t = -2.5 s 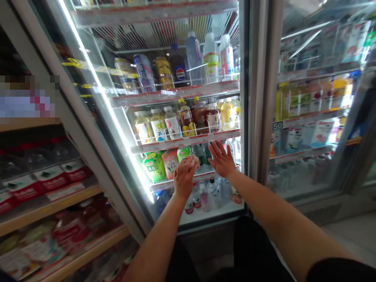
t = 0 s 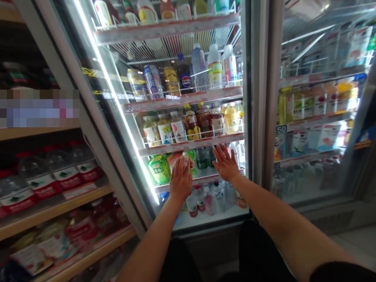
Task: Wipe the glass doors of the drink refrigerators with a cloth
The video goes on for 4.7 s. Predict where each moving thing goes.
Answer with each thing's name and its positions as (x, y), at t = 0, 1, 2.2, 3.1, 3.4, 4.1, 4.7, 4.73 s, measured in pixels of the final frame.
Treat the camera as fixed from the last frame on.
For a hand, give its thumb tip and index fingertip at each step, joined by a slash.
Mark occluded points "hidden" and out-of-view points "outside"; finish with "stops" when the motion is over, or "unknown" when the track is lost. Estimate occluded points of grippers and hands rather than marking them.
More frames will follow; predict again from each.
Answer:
small crumpled pale cloth: (183, 163) (174, 159) (164, 161) (155, 166) (161, 174) (148, 172) (180, 175) (180, 174)
left hand: (189, 172)/(188, 159) (181, 168)/(175, 155) (173, 170)/(164, 157) (166, 173)/(156, 160) (172, 179)/(162, 167) (160, 177)/(149, 167) (185, 181)/(179, 168) (187, 181)/(182, 168)

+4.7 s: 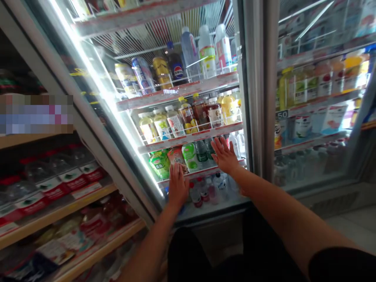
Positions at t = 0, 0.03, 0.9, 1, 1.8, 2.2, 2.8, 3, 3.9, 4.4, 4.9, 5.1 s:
small crumpled pale cloth: (179, 170) (179, 169) (196, 149) (194, 145) (204, 160) (202, 165) (192, 162) (181, 155) (186, 138) (170, 139) (161, 145) (172, 158)
left hand: (185, 176)/(178, 163) (187, 176)/(180, 163) (196, 155)/(200, 142) (195, 153)/(201, 139) (203, 165)/(211, 155) (203, 170)/(209, 162) (192, 166)/(198, 158) (185, 165)/(189, 156) (189, 150)/(194, 137) (175, 147)/(176, 135) (165, 153)/(166, 141) (170, 162)/(176, 152)

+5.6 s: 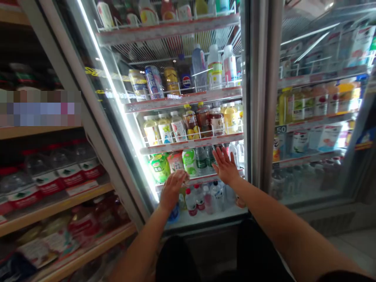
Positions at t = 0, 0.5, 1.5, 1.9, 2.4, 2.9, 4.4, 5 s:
small crumpled pale cloth: (182, 177) (173, 172) (189, 177) (186, 183) (180, 175) (187, 158) (183, 138) (196, 148)
left hand: (178, 181)/(186, 171) (171, 178)/(179, 170) (170, 181)/(164, 168) (167, 170)/(157, 160) stops
right hand: (214, 164)/(214, 151) (214, 164)/(214, 151) (192, 178)/(187, 175) (187, 189)/(184, 178) (186, 179)/(177, 174) (191, 167)/(182, 160) (188, 147)/(176, 141) (201, 151)/(189, 148)

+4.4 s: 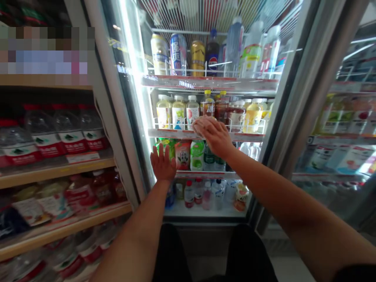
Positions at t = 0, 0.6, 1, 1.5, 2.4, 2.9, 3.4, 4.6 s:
small crumpled pale cloth: (201, 126) (213, 141) (222, 143) (243, 133) (224, 169) (210, 161) (198, 159) (196, 146)
right hand: (204, 138)/(193, 128) (217, 145)/(206, 139) (228, 146)/(218, 139) (246, 143)/(238, 134) (229, 171)/(219, 166) (213, 167)/(204, 161) (199, 169)/(191, 162) (200, 149)/(191, 140)

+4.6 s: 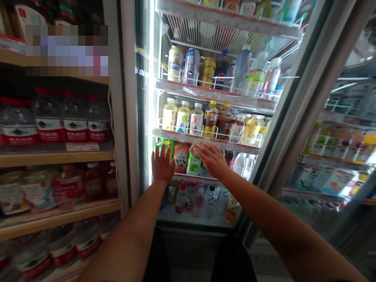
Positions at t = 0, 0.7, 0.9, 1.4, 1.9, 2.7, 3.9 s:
small crumpled pale cloth: (197, 150) (222, 155) (236, 148) (237, 167) (223, 178) (197, 156) (216, 132)
right hand: (201, 153)/(194, 144) (227, 157)/(220, 148) (237, 156)/(232, 145) (244, 169)/(237, 160) (225, 180)/(217, 172) (198, 163)/(192, 155) (218, 142)/(210, 132)

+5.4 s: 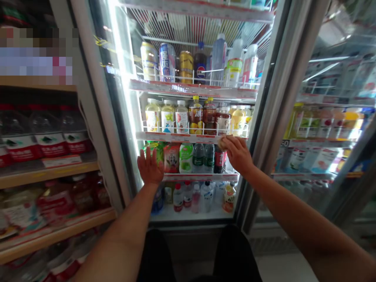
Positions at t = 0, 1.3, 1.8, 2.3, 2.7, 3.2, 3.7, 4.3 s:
small crumpled pale cloth: (224, 143) (201, 176) (181, 169) (176, 160) (179, 146) (196, 137) (208, 144) (222, 146)
right hand: (227, 149)/(220, 142) (202, 178)/(195, 175) (183, 176)/(176, 171) (178, 163)/(171, 158) (185, 147)/(176, 140) (202, 144)/(193, 134) (213, 148)/(206, 140) (226, 152)/(220, 143)

